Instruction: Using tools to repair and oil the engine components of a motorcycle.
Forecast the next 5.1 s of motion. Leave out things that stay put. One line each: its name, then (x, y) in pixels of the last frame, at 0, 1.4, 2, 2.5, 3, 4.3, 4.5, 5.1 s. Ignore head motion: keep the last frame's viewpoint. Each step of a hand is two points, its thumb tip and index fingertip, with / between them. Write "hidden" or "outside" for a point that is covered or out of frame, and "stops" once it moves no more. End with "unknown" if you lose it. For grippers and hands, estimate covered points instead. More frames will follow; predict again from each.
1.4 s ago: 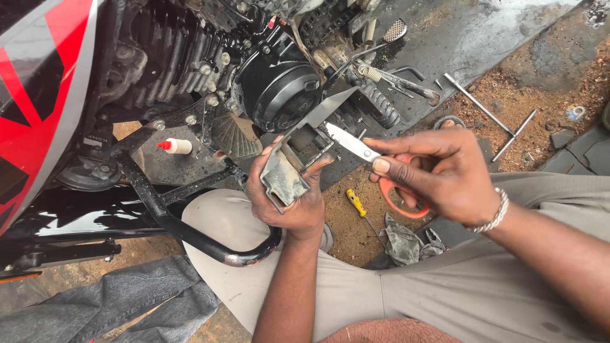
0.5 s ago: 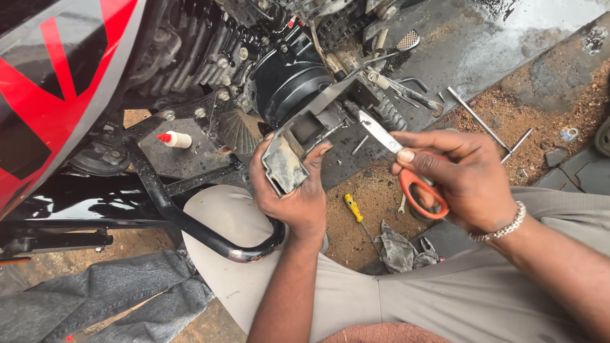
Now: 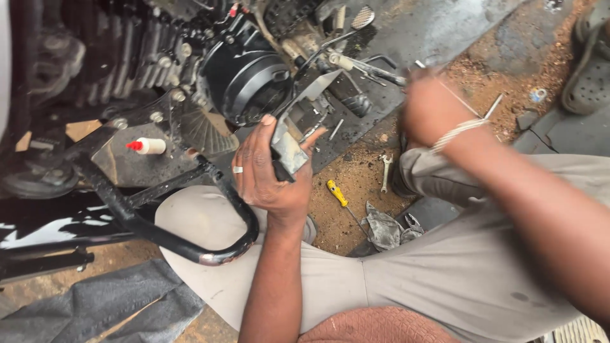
black plastic sprocket cover: (300, 119) (297, 109) (261, 102) (274, 111) (268, 116) (331, 127) (336, 128) (341, 126)
orange-handled scissors: (416, 80) (416, 102) (423, 117) (360, 104) (374, 126) (435, 95) (434, 78) (409, 97)
left hand: (309, 137)/(270, 119) (275, 121)/(248, 113) (246, 135)/(221, 129) (274, 143)/(229, 138) (255, 150)/(219, 156) (298, 130)/(313, 128) (299, 129)/(308, 132) (302, 126)/(309, 129)
right hand: (415, 105)/(412, 80) (421, 132)/(406, 98) (429, 120)/(414, 106) (373, 131)/(355, 100) (384, 148)/(368, 124) (437, 121)/(420, 110) (431, 93)/(417, 69) (405, 103)/(407, 96)

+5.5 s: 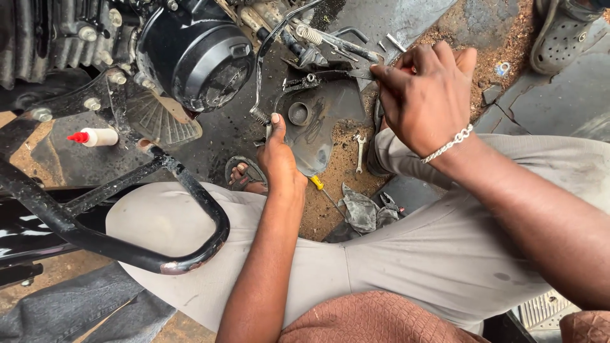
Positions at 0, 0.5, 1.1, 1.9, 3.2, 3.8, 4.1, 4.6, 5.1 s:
black plastic sprocket cover: (319, 111) (316, 109) (321, 108) (319, 109) (275, 92) (250, 91) (262, 103) (271, 102) (283, 103)
orange-handled scissors: (383, 76) (385, 78) (381, 72) outside (409, 62) (347, 116) (330, 113) (319, 119) (307, 128)
left hand: (275, 115)/(283, 114) (275, 112)/(285, 115) (277, 112)/(291, 113) (286, 117)/(303, 117) (274, 126)/(218, 117) (228, 123)/(205, 123) (223, 130)/(223, 120) (229, 131)/(248, 127) (238, 131)/(260, 127)
right hand: (381, 88)/(379, 76) (390, 95)/(380, 81) (396, 84)/(370, 67) outside (416, 73)/(418, 64) (344, 122)/(348, 117) (329, 126)/(334, 119) (321, 131)/(319, 122) (311, 137)/(310, 129)

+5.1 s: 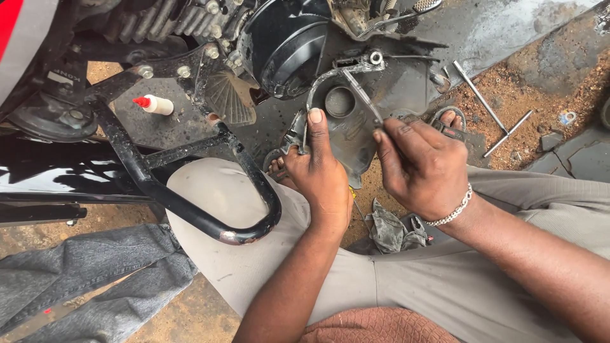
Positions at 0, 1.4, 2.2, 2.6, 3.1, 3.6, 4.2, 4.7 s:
black plastic sprocket cover: (360, 97) (377, 110) (384, 109) (375, 103) (377, 106) (383, 107) (329, 96) (363, 95)
orange-handled scissors: (381, 124) (381, 154) (385, 166) (390, 163) (383, 169) (383, 169) (437, 137) (462, 103)
left hand: (314, 114)/(329, 116) (277, 125)/(290, 108) (288, 125)/(306, 141) (273, 123)/(281, 112) (276, 128)/(288, 104) (279, 130)/(298, 104) (289, 118)/(272, 99) (329, 108)/(323, 105)
right hand: (382, 134)/(385, 126) (389, 166)/(389, 152) (387, 176)/(392, 172) (392, 170)/(390, 167) (388, 175)/(384, 169) (390, 175)/(380, 169) (458, 150)/(438, 130) (450, 118)/(448, 99)

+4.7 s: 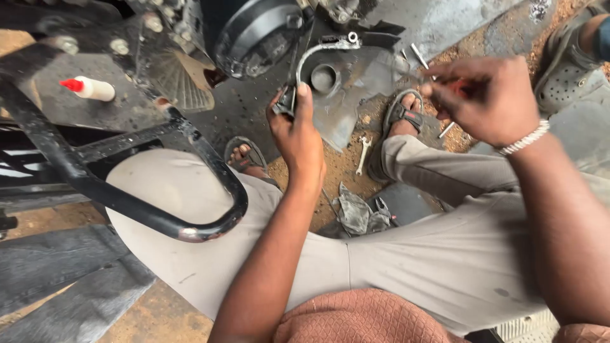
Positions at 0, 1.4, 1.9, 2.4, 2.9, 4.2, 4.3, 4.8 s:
black plastic sprocket cover: (335, 74) (349, 71) (350, 74) (352, 76) (352, 76) (387, 77) (365, 68) (329, 49)
orange-handled scissors: (437, 84) (395, 119) (400, 119) (400, 112) (415, 104) (452, 67) (455, 64) (448, 73)
left hand: (300, 88)/(294, 86) (311, 74)/(313, 84) (310, 77)/(306, 83) (312, 79)/(308, 87) (311, 79)/(309, 89) (360, 104)/(354, 84) (344, 111)/(323, 75) (314, 98)/(261, 77)
right hand: (425, 99)/(422, 80) (392, 109)/(399, 124) (397, 116)/(395, 112) (395, 120)/(396, 105) (414, 108)/(412, 98) (470, 70)/(484, 53) (448, 83)/(457, 53) (435, 109)/(421, 80)

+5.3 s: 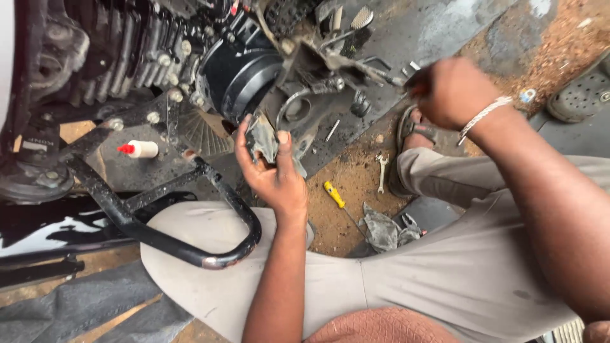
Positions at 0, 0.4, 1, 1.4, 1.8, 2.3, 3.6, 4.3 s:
black plastic sprocket cover: (297, 100) (309, 108) (325, 96) (334, 88) (343, 86) (339, 85) (337, 90) (328, 83)
orange-handled scissors: (416, 86) (454, 68) (391, 96) (392, 93) (391, 96) (395, 84) (437, 99) (417, 81)
left hand: (284, 135)/(248, 120) (293, 130)/(261, 116) (309, 120)/(269, 101) (319, 117)/(280, 93) (320, 118)/(282, 93) (319, 120)/(284, 91) (312, 124)/(279, 95) (290, 125)/(272, 75)
right hand: (420, 101)/(413, 88) (467, 82)/(457, 61) (401, 113)/(393, 96) (405, 103)/(391, 90) (406, 112)/(391, 92) (408, 110)/(392, 89) (440, 108)/(434, 95) (427, 91)/(417, 78)

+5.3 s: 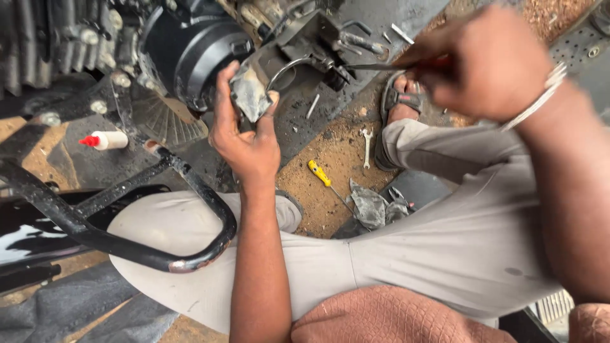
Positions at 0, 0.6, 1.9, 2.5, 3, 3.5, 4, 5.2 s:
black plastic sprocket cover: (291, 63) (285, 67) (272, 80) (276, 79) (275, 82) (287, 81) (296, 86) (302, 77)
orange-handled scissors: (408, 66) (354, 83) (354, 100) (355, 96) (355, 101) (365, 107) (357, 108) (367, 67)
left hand: (267, 107)/(228, 63) (265, 95)/(220, 70) (254, 113)/(212, 93) (258, 110)/(216, 89) (266, 116)/(220, 93) (273, 123)/(228, 94) (269, 127)/(240, 95) (288, 108)/(240, 72)
right hand: (429, 81)/(408, 59) (369, 116)/(362, 86) (354, 98)/(352, 90) (362, 94)/(354, 87) (366, 99)/(354, 89) (363, 106)/(359, 99) (364, 103)/(351, 98) (378, 80)/(372, 72)

